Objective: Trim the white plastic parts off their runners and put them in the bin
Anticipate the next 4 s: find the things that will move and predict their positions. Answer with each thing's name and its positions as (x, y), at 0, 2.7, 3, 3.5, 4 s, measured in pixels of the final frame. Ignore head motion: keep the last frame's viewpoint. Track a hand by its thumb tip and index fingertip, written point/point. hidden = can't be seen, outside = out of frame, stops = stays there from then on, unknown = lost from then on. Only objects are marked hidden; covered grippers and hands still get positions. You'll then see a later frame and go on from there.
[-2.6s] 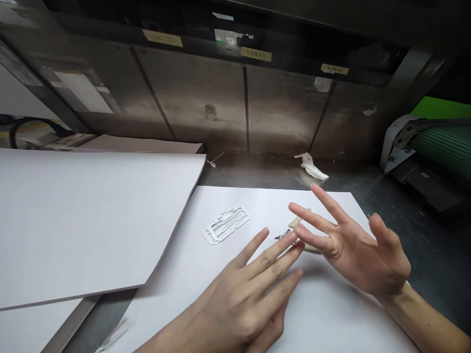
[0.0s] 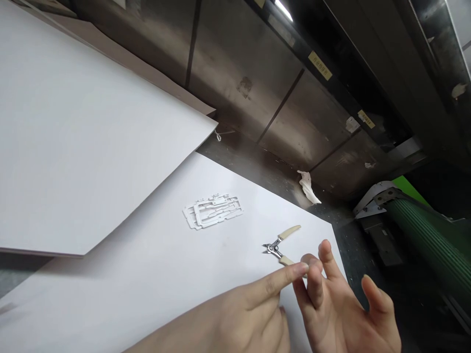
stack of white plastic frames: (213, 212) (242, 206) (224, 200) (209, 199) (209, 199)
white plastic runner with frames: hidden outside (314, 199) (330, 218) (337, 223)
left hand: (285, 320)/(276, 334) (224, 212)/(245, 198) (218, 201)/(223, 179) (252, 200)/(266, 165) (264, 207)/(286, 162)
right hand: (367, 277)/(326, 247) outside (357, 225)/(353, 214) (364, 252)/(369, 249) (382, 240)/(360, 220)

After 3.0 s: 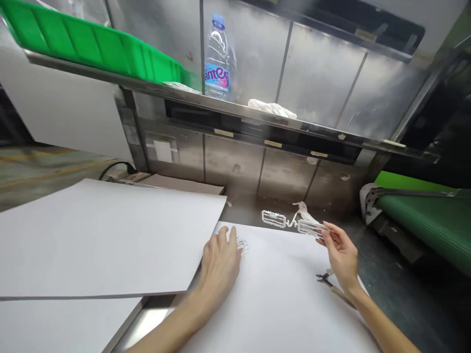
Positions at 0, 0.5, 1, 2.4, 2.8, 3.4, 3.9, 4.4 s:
beige-handled cutters: (329, 281) (329, 281) (329, 281) (329, 281) (329, 281) (327, 275) (309, 272) (300, 266)
stack of white plastic frames: (240, 245) (230, 248) stops
white plastic runner with frames: (293, 223) (289, 233) (293, 235) (287, 238) (293, 256) (260, 229) (264, 228) (282, 240)
left hand: (233, 246)/(233, 231) (242, 239)/(241, 221) (245, 240)/(246, 218) (247, 231)/(237, 250) (277, 259)/(273, 273) (260, 237)/(263, 256) (254, 234)/(265, 246) (266, 261)/(268, 242)
right hand: (323, 230)/(324, 222) (328, 247)/(331, 244) (333, 235)/(327, 225) (326, 231)/(316, 238) (325, 234)/(319, 239) (338, 287)/(321, 264) (308, 280)/(300, 269) (297, 271)/(292, 268)

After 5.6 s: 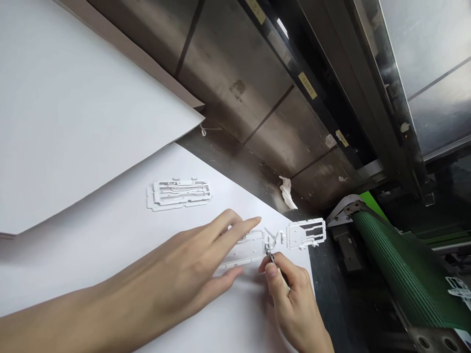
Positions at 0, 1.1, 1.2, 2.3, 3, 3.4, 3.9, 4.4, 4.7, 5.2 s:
beige-handled cutters: (272, 260) (285, 249) (287, 248) (293, 256) (286, 267) (276, 260) (271, 261) (269, 257) (265, 263) (264, 264)
white plastic runner with frames: (275, 240) (250, 240) (251, 244) (257, 254) (268, 245) (260, 237) (261, 235) (258, 238) (253, 243) (252, 247)
left hand: (237, 259)/(260, 226) (214, 266)/(236, 267) (215, 265)/(237, 271) (263, 239)/(254, 261) (271, 262)/(249, 239) (239, 251)/(251, 209) (235, 252)/(263, 215) (237, 251)/(260, 220) (232, 257)/(255, 223) (232, 260)/(256, 225)
right hand: (266, 265)/(261, 281) (274, 242)/(275, 243) (273, 241)/(273, 241) (270, 260)/(272, 258) (267, 266)/(265, 265) (274, 260)/(259, 260) (270, 255)/(256, 263) (272, 255)/(259, 277) (270, 256)/(259, 281) (269, 259)/(270, 286)

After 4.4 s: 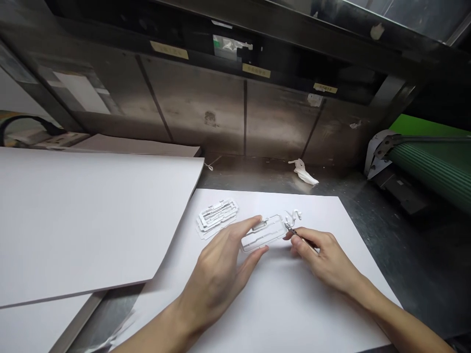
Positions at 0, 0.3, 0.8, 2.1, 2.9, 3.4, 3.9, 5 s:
beige-handled cutters: (299, 236) (299, 241) (300, 241) (310, 243) stops
left hand: (260, 244)/(259, 219) (261, 249)/(261, 222) (264, 250)/(263, 222) (234, 219)/(224, 202) unknown
right hand: (291, 237)/(292, 254) (291, 237)/(295, 257) (293, 239)/(306, 258) (267, 265)/(254, 235) unknown

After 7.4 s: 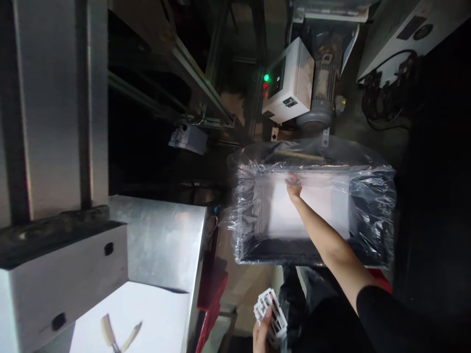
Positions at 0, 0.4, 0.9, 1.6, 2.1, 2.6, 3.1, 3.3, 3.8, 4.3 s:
stack of white plastic frames: (270, 315) (272, 314) (267, 319) (252, 345) outside (261, 274) (265, 226) (266, 229) (270, 234) (276, 230)
white plastic frame: hidden hidden hidden (273, 228) (278, 202) (279, 199) (274, 196) stops
left hand: (269, 307)/(270, 302) (270, 306)/(271, 298) (257, 315)/(264, 301) (236, 333)/(252, 315) outside/(243, 335) unknown
right hand: (282, 178)/(285, 175) (286, 182)/(289, 179) (276, 204)/(277, 201) (276, 222)/(275, 220) (281, 198)/(283, 198) (281, 200)/(282, 200) (270, 203)/(271, 192) (270, 202)/(269, 192) (273, 200)/(273, 190) (273, 197)/(272, 189)

